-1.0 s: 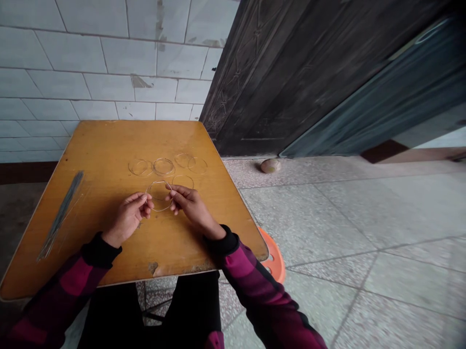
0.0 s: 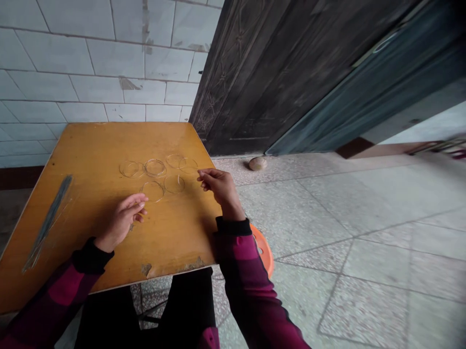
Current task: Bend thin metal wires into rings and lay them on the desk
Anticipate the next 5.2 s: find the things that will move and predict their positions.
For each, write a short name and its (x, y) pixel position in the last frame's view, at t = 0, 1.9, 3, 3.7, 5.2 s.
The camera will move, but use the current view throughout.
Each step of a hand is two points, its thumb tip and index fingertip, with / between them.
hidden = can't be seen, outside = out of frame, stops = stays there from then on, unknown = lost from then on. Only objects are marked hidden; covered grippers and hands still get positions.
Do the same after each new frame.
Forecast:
thin metal wire ring: hidden (64, 226) (129, 206) (150, 208) (151, 221)
left hand: (144, 203)/(145, 197) (71, 215)/(65, 220) (118, 183)/(116, 182) (119, 186)/(119, 193) (139, 208)/(135, 226)
right hand: (198, 173)/(197, 175) (139, 247)/(144, 246) (147, 234)/(137, 227) (188, 186)/(177, 193) (164, 204)/(167, 228)

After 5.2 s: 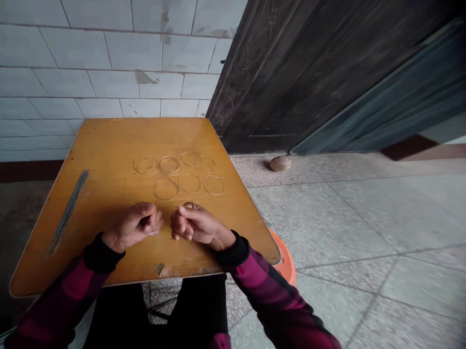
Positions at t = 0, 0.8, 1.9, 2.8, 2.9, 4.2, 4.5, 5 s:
thin metal wire ring: (166, 221) (165, 223) (162, 236) (169, 208) stops
left hand: (154, 207)/(149, 225) (161, 213)/(149, 229) (162, 226)/(165, 235) (158, 207)/(158, 208) (159, 207)/(159, 209) (152, 201)/(152, 204) (153, 206)/(151, 206) (154, 205)/(152, 207)
right hand: (180, 205)/(182, 229) (172, 215)/(186, 235) (171, 224)/(172, 235) (160, 244)/(164, 188) (159, 237)/(165, 187) (165, 227)/(164, 190) stops

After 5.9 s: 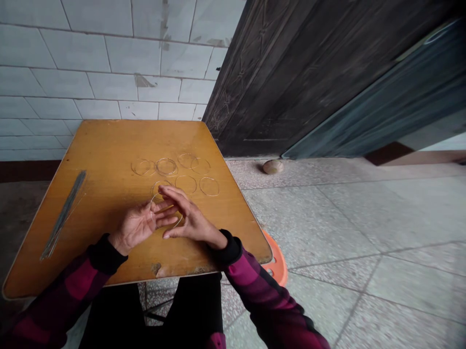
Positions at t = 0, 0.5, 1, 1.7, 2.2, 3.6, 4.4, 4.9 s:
right hand: (163, 242)/(161, 190) (164, 240)/(166, 190) (165, 236)/(167, 187) (166, 237)/(168, 186) (165, 239)/(166, 189) (163, 223)/(170, 181) stops

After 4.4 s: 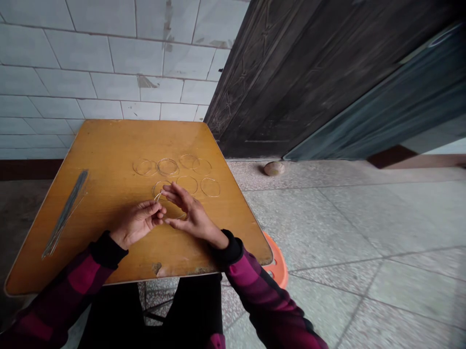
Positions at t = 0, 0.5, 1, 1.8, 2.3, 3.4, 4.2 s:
thin metal wire ring: (170, 206) (171, 205) (167, 206) (161, 203) (162, 203) (139, 189) (140, 189)
left hand: (159, 206)/(159, 208) (156, 203)/(157, 204) (157, 202)/(155, 201) (147, 199)/(149, 204) (150, 201)/(150, 206) (132, 181)/(133, 187) (145, 208)/(142, 209)
right hand: (166, 223)/(172, 182) (164, 225)/(170, 182) (160, 225)/(165, 187) (156, 226)/(163, 186) (169, 233)/(162, 189) (172, 210)/(172, 179) (167, 211)/(165, 208)

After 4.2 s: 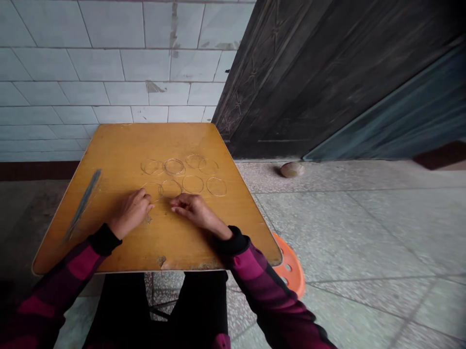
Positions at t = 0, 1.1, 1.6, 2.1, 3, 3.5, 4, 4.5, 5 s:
thin metal wire ring: hidden hidden hidden (96, 209) (154, 201) (165, 200) (170, 203) (169, 206) (168, 211)
left hand: (152, 206)/(149, 206) (122, 190)/(121, 192) unknown
right hand: (173, 208)/(171, 205) (175, 210)/(172, 209) (176, 208)/(175, 209) (175, 208)/(173, 208) (168, 228)/(160, 224) (203, 209)/(195, 210) (205, 182)/(199, 186) (201, 178)/(192, 189) (194, 182)/(189, 200)

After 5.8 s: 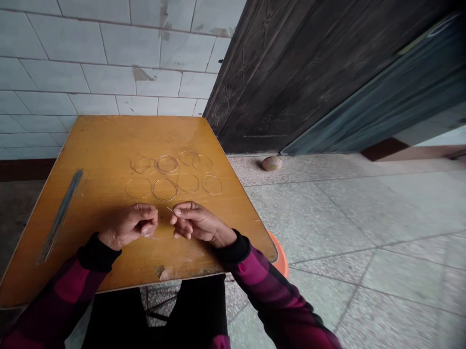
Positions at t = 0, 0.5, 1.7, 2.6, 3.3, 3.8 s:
thin metal wire ring: (163, 229) (165, 233) (169, 215) (168, 209) (168, 210) (169, 216)
left hand: (156, 212)/(152, 225) (160, 218)/(162, 229) (160, 210)/(158, 214) (159, 207)/(157, 212) (159, 208)/(158, 211) (160, 214)/(157, 216)
right hand: (174, 210)/(172, 222) (169, 221)/(167, 225) (174, 205)/(166, 198) (156, 229)/(164, 188) (158, 226)/(166, 186) (170, 210)/(159, 203)

